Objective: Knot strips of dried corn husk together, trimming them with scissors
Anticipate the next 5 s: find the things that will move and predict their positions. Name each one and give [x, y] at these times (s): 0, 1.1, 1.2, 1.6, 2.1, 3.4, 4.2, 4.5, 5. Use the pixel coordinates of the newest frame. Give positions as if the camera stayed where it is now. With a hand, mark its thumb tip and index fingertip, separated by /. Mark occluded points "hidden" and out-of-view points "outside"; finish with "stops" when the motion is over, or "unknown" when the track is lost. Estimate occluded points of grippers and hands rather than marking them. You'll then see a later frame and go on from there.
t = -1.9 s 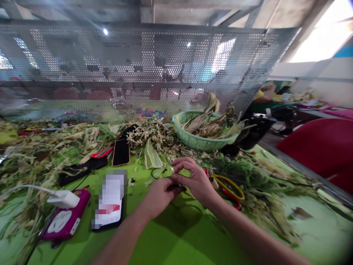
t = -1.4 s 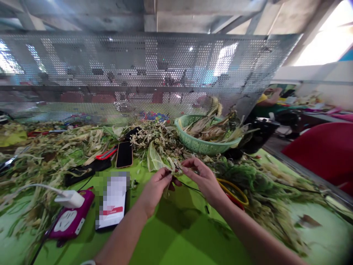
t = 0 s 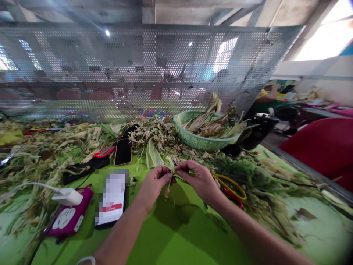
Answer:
knotted corn husk strips: [172, 174] [177, 172] [175, 174] [170, 176] [172, 173] [168, 175] [170, 167] [167, 166] [164, 165]
left hand: [176, 173]/[172, 175] [177, 176]/[175, 177] [177, 177]/[177, 178] [179, 181]/[178, 183] [175, 173]/[173, 170] [169, 169]/[165, 168] [167, 167]/[166, 165] [167, 168]/[164, 168] [165, 167]/[160, 168]
right hand: [178, 171]/[176, 170] [181, 166]/[184, 165] [179, 169]/[179, 167] [174, 174]/[175, 177] [177, 169]/[176, 170] [174, 179]/[171, 180] [172, 173]/[176, 176] [169, 182]/[171, 185] [168, 196]/[168, 198]

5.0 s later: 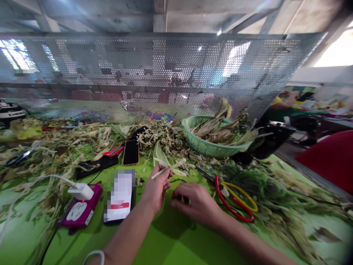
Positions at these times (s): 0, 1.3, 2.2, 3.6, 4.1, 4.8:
knotted corn husk strips: [172, 169] [175, 178] [184, 182] [187, 184] [183, 176] [180, 173]
left hand: [173, 170]/[168, 171] [177, 172]/[173, 174] [185, 179]/[180, 182] [190, 186]/[188, 185] [186, 180]/[183, 182] [179, 174]/[176, 177]
right hand: [175, 200]/[175, 202] [185, 188]/[178, 187] [185, 174]/[189, 178] [185, 176]/[187, 177] [190, 170]/[190, 164] [183, 175]/[186, 180]

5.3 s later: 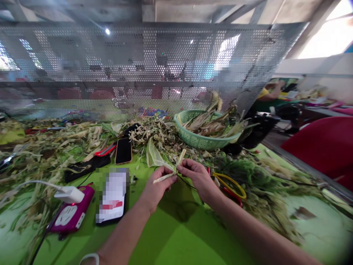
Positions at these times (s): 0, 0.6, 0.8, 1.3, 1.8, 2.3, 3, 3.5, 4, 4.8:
knotted corn husk strips: [175, 172] [171, 168] [172, 169] [176, 169] [171, 168] [175, 169] [167, 174] [171, 171] [171, 170] [173, 168]
left hand: [178, 176]/[173, 176] [170, 168]/[168, 172] [172, 170]/[169, 173] [178, 174]/[174, 176] [170, 168]/[168, 173] [176, 170]/[172, 176] [171, 178]/[169, 180] [174, 174]/[172, 171] [170, 167]/[168, 171] [175, 172]/[172, 171]
right hand: [178, 165]/[181, 170] [172, 174]/[177, 177] [175, 169]/[176, 172] [178, 164]/[180, 168] [172, 174]/[177, 177] [178, 165]/[180, 169] [165, 190]/[161, 186] [177, 171]/[177, 170] [179, 172]/[174, 168] [177, 170]/[178, 173]

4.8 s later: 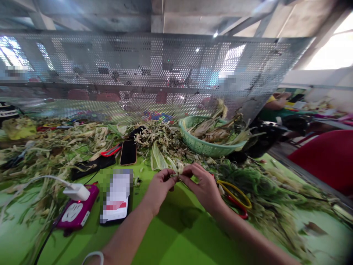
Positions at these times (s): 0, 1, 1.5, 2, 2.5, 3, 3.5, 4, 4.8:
knotted corn husk strips: [178, 172] [172, 170] [176, 171] [177, 174] [177, 173] [176, 176] [175, 180] [175, 179] [173, 182]
left hand: [180, 176]/[177, 176] [172, 170]/[170, 174] [173, 172]/[172, 177] [182, 181]/[181, 181] [179, 177]/[178, 179] [182, 181]/[179, 183] [181, 184]/[178, 187] [180, 185]/[177, 189] [179, 187]/[181, 188]
right hand: [182, 175]/[183, 178] [176, 179]/[176, 177] [181, 175]/[180, 175] [180, 174]/[182, 176] [181, 171]/[181, 179] [179, 179]/[177, 176] [181, 178]/[180, 180] [182, 179]/[181, 182] [182, 181]/[174, 179]

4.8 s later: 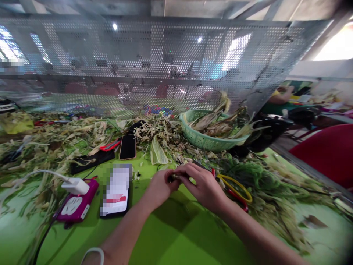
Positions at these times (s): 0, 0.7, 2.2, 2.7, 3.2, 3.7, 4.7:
knotted corn husk strips: [174, 177] [178, 171] [167, 158] [176, 164] [169, 162] [167, 161] [173, 168]
left hand: [180, 181]/[182, 182] [184, 176]/[179, 179] [168, 161]/[169, 157] [179, 168]/[176, 166] [174, 165]/[173, 166] [171, 163]/[170, 164] [174, 164]/[173, 170]
right hand: [183, 176]/[175, 173] [187, 169]/[182, 169] [173, 177]/[169, 174] [172, 176]/[172, 176] [176, 181]/[175, 182] [176, 184]/[176, 184] [181, 170]/[181, 173]

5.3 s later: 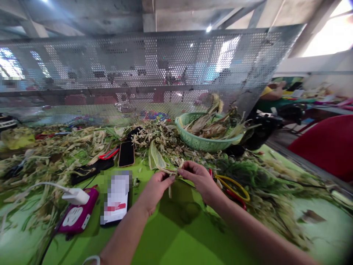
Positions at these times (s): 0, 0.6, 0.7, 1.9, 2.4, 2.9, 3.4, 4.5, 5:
left hand: [178, 175]/[179, 171] [182, 183]/[184, 183] [183, 184]/[186, 185] [175, 173]/[176, 169] [179, 179]/[180, 178] [173, 172]/[174, 169] [172, 169]/[171, 175] [180, 176]/[180, 182] [173, 171]/[173, 179]
right hand: [178, 169]/[183, 173] [175, 175]/[174, 172] [174, 177]/[176, 176] [180, 168]/[180, 167] [180, 167]/[184, 171] [175, 175]/[178, 177] [175, 177]/[177, 179] [178, 169]/[181, 172] [179, 166]/[184, 171]

